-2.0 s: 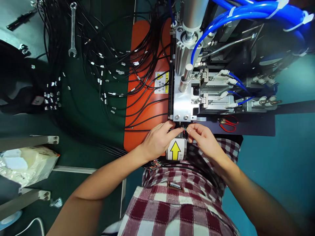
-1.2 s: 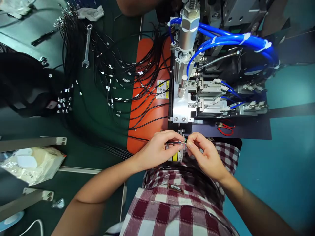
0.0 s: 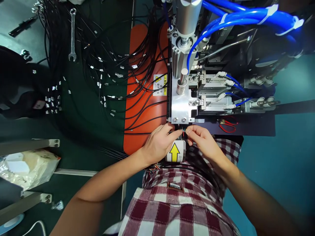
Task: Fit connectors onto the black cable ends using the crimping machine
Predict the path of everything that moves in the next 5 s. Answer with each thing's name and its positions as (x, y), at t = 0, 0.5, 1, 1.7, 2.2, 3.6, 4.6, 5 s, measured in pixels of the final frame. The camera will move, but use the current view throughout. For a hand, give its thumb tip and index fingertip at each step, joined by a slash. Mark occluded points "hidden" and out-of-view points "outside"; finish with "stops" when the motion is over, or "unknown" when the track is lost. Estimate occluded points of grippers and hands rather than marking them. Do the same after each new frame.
black cable with stripped end: (135, 134) (135, 134) (134, 139) (132, 143) (133, 147) stops
left hand: (175, 136)/(182, 132) (175, 136)/(182, 132) (179, 145)/(184, 141) (179, 148)/(183, 148) (178, 150)/(179, 151) (174, 146)/(175, 150) (181, 149)/(182, 149) (180, 143)/(177, 144)
right hand: (185, 128)/(187, 136) (185, 128)/(187, 136) (189, 141)/(190, 146) (190, 147)/(190, 149) (186, 148)/(187, 153) (182, 148)/(181, 151) (186, 144)/(186, 149) (185, 140)/(184, 140)

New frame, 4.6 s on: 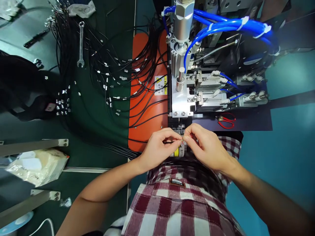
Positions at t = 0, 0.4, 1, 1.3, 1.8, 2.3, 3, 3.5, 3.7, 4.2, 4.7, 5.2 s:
black cable with stripped end: (138, 141) (137, 142) (136, 142) (136, 142) (137, 141) (138, 139) (138, 131) stops
left hand: (182, 141)/(183, 141) (181, 135)/(179, 137) (180, 134)/(178, 137) (182, 135)/(179, 138) (181, 139)/(181, 139) (183, 135)/(178, 139) (176, 131)/(182, 126) stops
right hand: (186, 136)/(187, 141) (185, 132)/(184, 133) (181, 137)/(182, 138) (182, 136)/(182, 138) (182, 136)/(184, 142) (185, 138)/(186, 143) (186, 124)/(187, 129) stops

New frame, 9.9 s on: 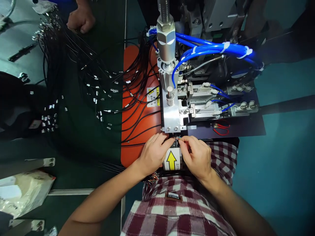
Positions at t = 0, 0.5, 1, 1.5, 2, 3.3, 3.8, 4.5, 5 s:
black cable with stripped end: (132, 146) (133, 143) (132, 144) (132, 145) (130, 141) (133, 126) stops
left hand: (171, 145)/(174, 139) (170, 145)/(174, 139) (170, 146)/(174, 139) (167, 147)/(174, 139) (146, 154)/(150, 139) unknown
right hand: (182, 141)/(181, 142) (181, 136)/(181, 141) (180, 134)/(181, 137) (179, 134)/(180, 139) (189, 133)/(185, 135) (192, 158)/(190, 160) (178, 158)/(179, 160) (181, 154)/(181, 157) (185, 156)/(180, 154)

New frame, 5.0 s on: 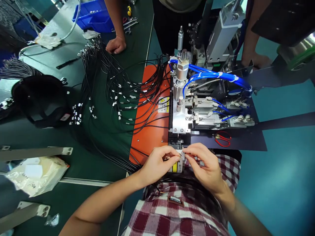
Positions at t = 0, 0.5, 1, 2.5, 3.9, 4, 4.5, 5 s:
left hand: (181, 157)/(181, 159) (176, 152)/(179, 159) (177, 155)/(182, 156) (177, 153)/(177, 155) (179, 151)/(177, 155) (179, 152)/(177, 156) (179, 152)/(176, 156) (176, 151)/(176, 153)
right hand: (188, 155)/(184, 152) (187, 153)/(185, 153) (185, 155)/(184, 156) (181, 153)/(181, 154) (180, 154)/(181, 154) (179, 154)/(180, 155) stops

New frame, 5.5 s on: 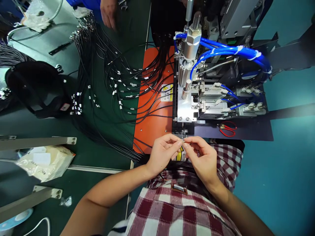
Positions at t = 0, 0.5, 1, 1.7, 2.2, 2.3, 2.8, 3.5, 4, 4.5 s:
black cable with stripped end: (142, 142) (142, 142) (142, 142) (142, 143) (143, 143) (144, 140) (147, 139) (146, 129) stops
left hand: (183, 141)/(182, 144) (182, 140)/(180, 144) (182, 140)/(180, 145) (181, 139)/(179, 144) (184, 143)/(183, 144) (186, 147)/(184, 148) (190, 146)/(187, 148) (178, 135)/(184, 132) stops
right hand: (184, 143)/(184, 142) (186, 142)/(185, 145) (184, 144)/(184, 145) (184, 144)/(184, 142) (186, 142)/(186, 147) (187, 144)/(188, 150) (190, 144)/(192, 150) (189, 129)/(190, 134) stops

